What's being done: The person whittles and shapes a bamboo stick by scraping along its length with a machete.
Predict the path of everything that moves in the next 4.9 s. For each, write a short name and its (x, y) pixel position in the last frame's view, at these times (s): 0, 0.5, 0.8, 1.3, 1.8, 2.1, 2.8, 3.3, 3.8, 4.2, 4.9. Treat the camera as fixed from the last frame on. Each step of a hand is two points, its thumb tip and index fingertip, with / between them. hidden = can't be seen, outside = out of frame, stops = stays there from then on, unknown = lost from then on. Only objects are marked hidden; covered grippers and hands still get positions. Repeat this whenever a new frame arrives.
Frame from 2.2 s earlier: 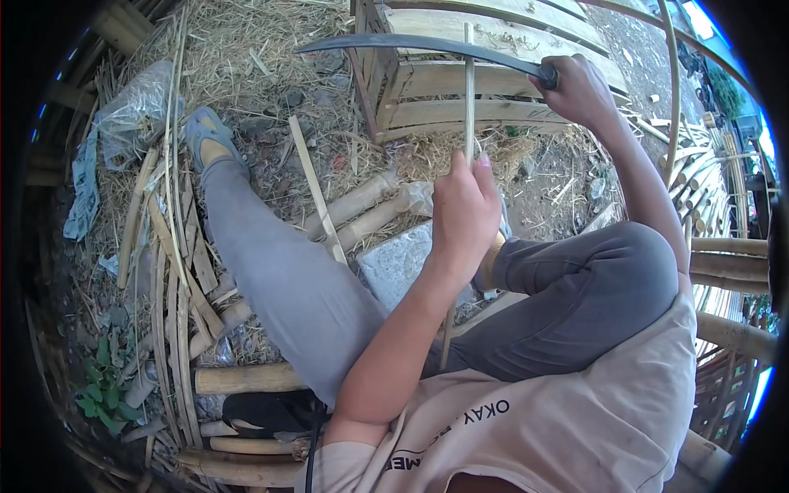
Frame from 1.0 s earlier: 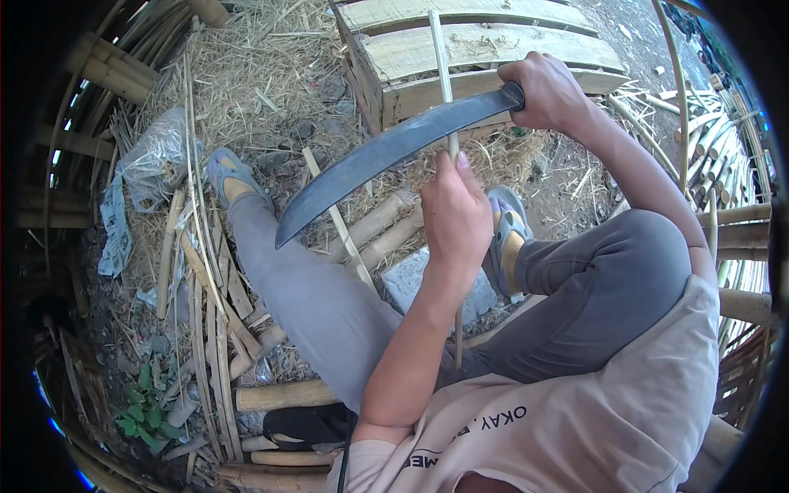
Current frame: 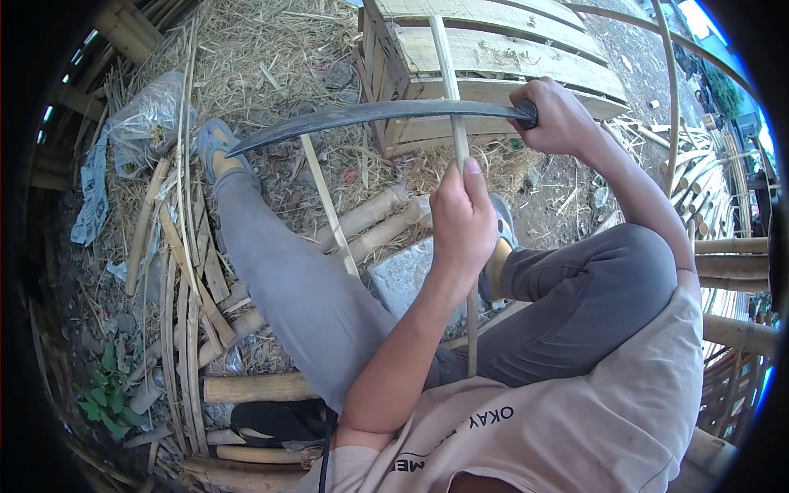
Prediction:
dark-bladed machete: (394, 110) (416, 120) (399, 141) (406, 127) (424, 108) (410, 118) (403, 131) (407, 134) (436, 86) (482, 42) (393, 133)
left hand: (469, 159)/(475, 187) (457, 161)/(470, 188) (461, 160)/(457, 167) (462, 161)/(454, 170) (466, 171)/(458, 182) (463, 178)/(452, 183) (466, 180)/(455, 182) (462, 181)/(452, 182) stops
right hand: (518, 125)/(521, 116) (540, 117)/(539, 111) (530, 131)/(520, 117) (534, 127)/(529, 115) (537, 131)/(534, 126) (524, 137)/(525, 134) (521, 138)/(514, 125) (518, 131)/(513, 118) (543, 110)/(541, 101) (566, 93)/(563, 85) (498, 139)/(505, 131)

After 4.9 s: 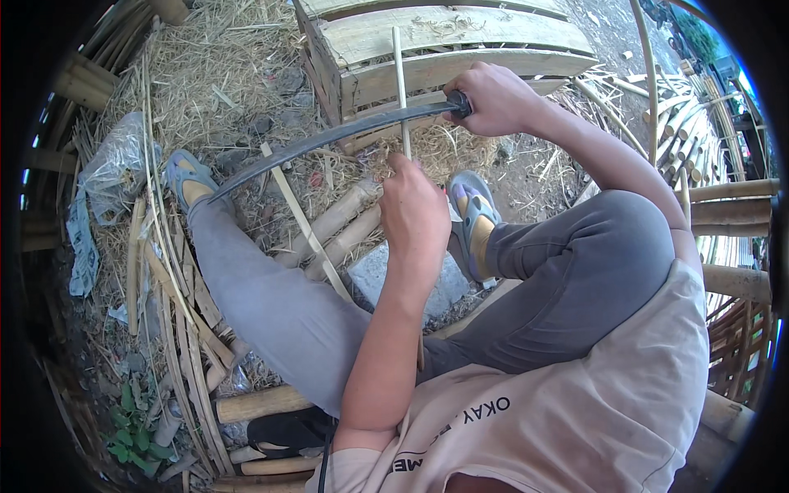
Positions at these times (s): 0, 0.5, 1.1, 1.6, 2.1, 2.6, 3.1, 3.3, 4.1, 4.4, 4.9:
dark-bladed machete: (341, 132) (350, 154) (365, 137) (412, 40) (355, 124) (417, 39) (354, 120) (355, 118) (405, 26) (353, 114) (387, 46)
thin bamboo stick: (407, 149) (415, 150) (411, 150) (403, 150) (409, 148) (410, 149) (410, 150) (408, 151) (418, 155) (420, 158) (426, 172)
left hand: (416, 165)/(411, 174) (423, 165)/(416, 170) (420, 162)/(412, 169) (412, 167)/(407, 175) (415, 163)/(411, 173) (417, 165)/(410, 174) (419, 169)/(410, 173) (419, 169)/(411, 174) (426, 167)/(421, 176) (432, 156)/(430, 177) (440, 159)/(447, 186)
right hand: (453, 117)/(460, 106) (470, 116)/(460, 105) (478, 104)/(474, 91) (524, 74)/(518, 71) (480, 106)/(473, 93) (520, 73)/(514, 66) (482, 98)/(473, 85) (481, 97)/(472, 83) (482, 76)/(497, 74) (473, 105)/(474, 95) (496, 87)/(495, 81)

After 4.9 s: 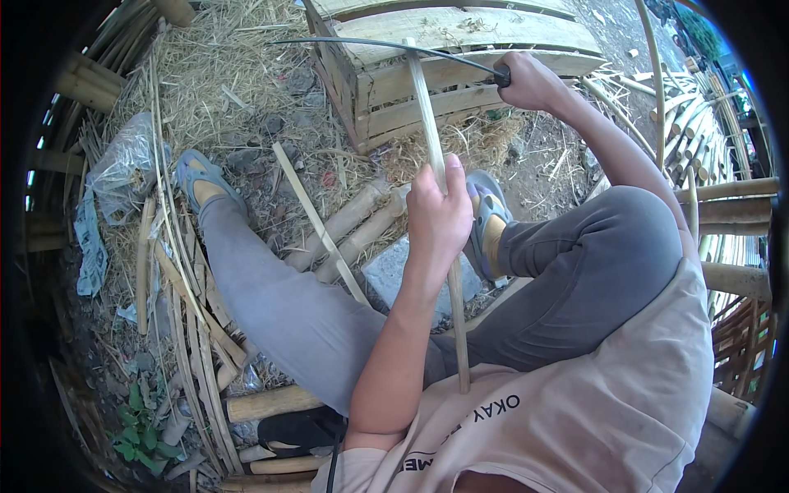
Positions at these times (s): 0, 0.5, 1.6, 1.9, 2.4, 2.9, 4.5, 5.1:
dark-bladed machete: (397, 46) (376, 111) (374, 101) (393, 67) (357, 133) (360, 92) (349, 140) (396, 36)
thin bamboo stick: (439, 170) (431, 163) (426, 167) (431, 169) (438, 169) (426, 169) (411, 158) (413, 165)
left hand: (454, 157)/(460, 184) (455, 156)/(450, 178) (456, 170)/(438, 184) (454, 161)/(439, 179) (467, 164)/(453, 183) (458, 158)/(447, 179) (422, 173)/(414, 182) (422, 176)/(416, 187)
right hand: (506, 86)/(505, 79) (487, 135)/(494, 114) (501, 98)/(491, 82) (512, 93)/(506, 86) (487, 115)/(471, 95) (475, 127)/(488, 115) (478, 113)/(463, 99) (515, 74)/(509, 66)

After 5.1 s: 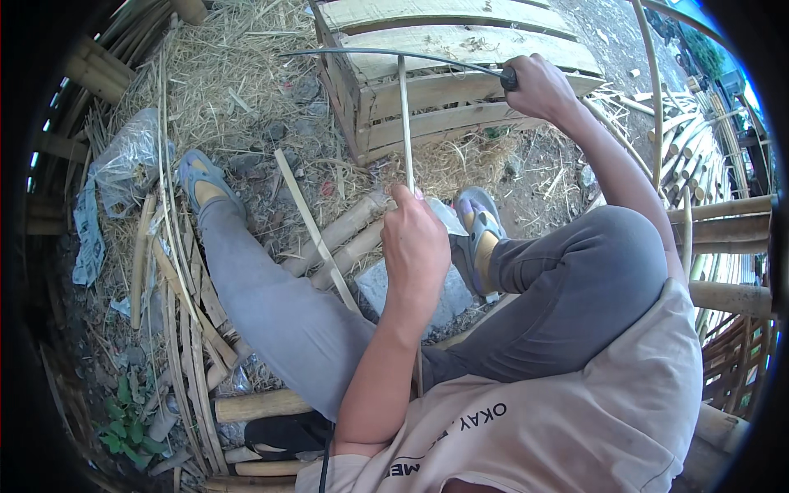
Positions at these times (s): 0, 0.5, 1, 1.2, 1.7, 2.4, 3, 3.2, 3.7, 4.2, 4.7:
dark-bladed machete: (401, 53) (364, 166) (376, 119) (381, 114) (402, 92) (387, 65) (371, 80) (382, 50) (400, 22) (335, 144) (423, 17)
thin bamboo stick: (411, 181) (416, 173) (409, 175) (409, 175) (410, 166) (409, 171) (404, 163) (411, 166) (417, 181) (404, 166) (450, 190)
left hand: (418, 192)/(412, 202) (425, 182)/(418, 190) (419, 182)/(415, 194) (417, 180)/(414, 194) (416, 174)/(415, 193) (415, 181)/(411, 193) (414, 168)/(413, 186) (423, 174)/(419, 192) (429, 172)/(430, 199) (419, 173)/(420, 189) (451, 195)/(447, 219)
right hand: (514, 94)/(508, 86) (485, 139)/(471, 123) (497, 112)/(491, 99) (497, 102)/(493, 91) (511, 92)/(508, 80) (507, 85)/(507, 75) (501, 90)/(493, 74) (517, 69)/(510, 54) (510, 82)/(522, 79) (484, 120)/(478, 106) (525, 69)/(527, 62)

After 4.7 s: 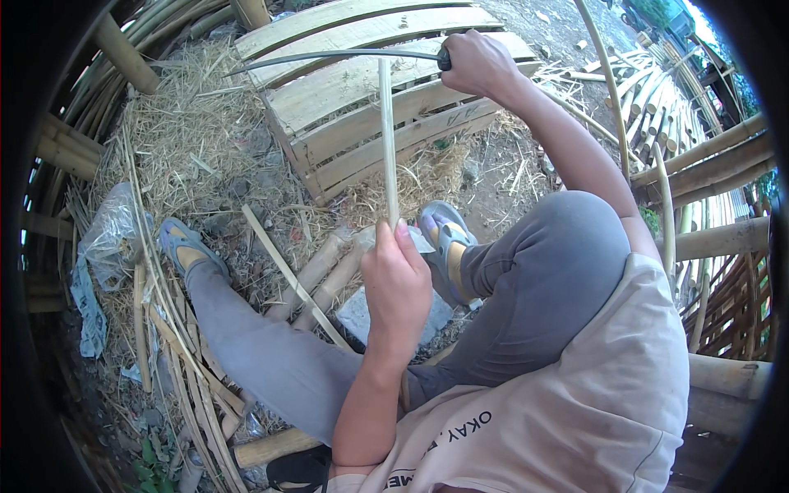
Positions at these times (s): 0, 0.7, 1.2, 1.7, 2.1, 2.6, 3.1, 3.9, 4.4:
dark-bladed machete: (345, 52) (313, 74) (305, 194) (304, 209) (305, 217) (293, 219) (293, 143) (292, 239) (299, 167)
thin bamboo stick: (393, 217) (368, 235) (337, 199) (342, 206) (341, 211) (339, 217) (348, 219) (355, 229) (354, 229)
left hand: (394, 222)/(397, 244) (342, 200)/(368, 208) (341, 205)/(363, 208) (354, 204)/(364, 214) (346, 208)/(365, 217) (346, 213)/(362, 228) (352, 215)/(367, 235) (382, 227)/(371, 236) (382, 234)/(371, 239)
right hand: (453, 75)/(455, 68) (421, 118)/(455, 109) (412, 174)/(433, 150) (407, 171)/(416, 162) (406, 169)/(408, 155) (405, 155)/(396, 141) (402, 138)/(408, 128) (397, 157)/(384, 148) (414, 125)/(405, 114)

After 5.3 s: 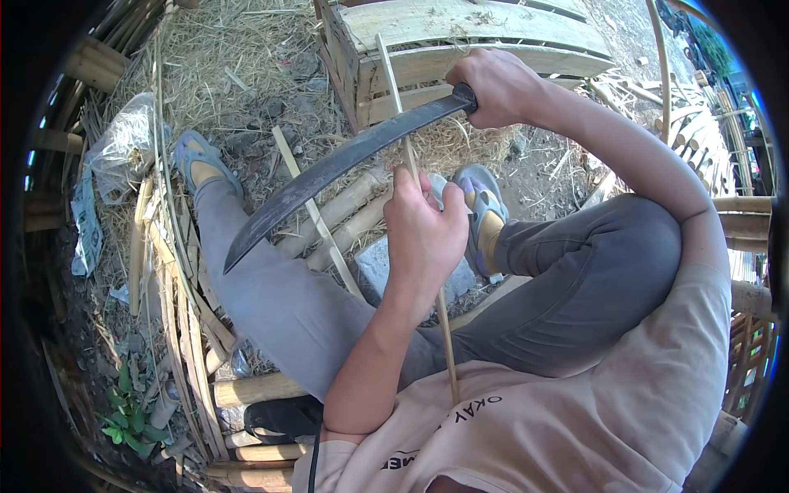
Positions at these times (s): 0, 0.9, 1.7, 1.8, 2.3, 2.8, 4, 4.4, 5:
dark-bladed machete: (345, 155) (347, 138) outside outside (355, 66) (361, 124) (370, 141) (425, 87) outside
thin bamboo stick: (414, 174) (421, 164) (439, 170) (421, 171) (432, 157) (430, 155) (431, 159) (448, 171) (432, 165)
left hand: (447, 185)/(428, 188) (458, 174)/(436, 187) (453, 174)/(457, 202) (437, 170)/(446, 197) (426, 157)/(449, 177) (425, 156)/(449, 173) (443, 166)/(441, 179) (457, 174)/(456, 190) (442, 163)/(451, 183)
right hand: (476, 103)/(473, 93) (484, 106)/(476, 98) (550, 22)/(550, 21) (559, 27)/(561, 25) (489, 84)/(513, 76) (485, 123)/(498, 110) (500, 105)/(494, 91) (549, 82)/(545, 72) (531, 41)/(557, 50)

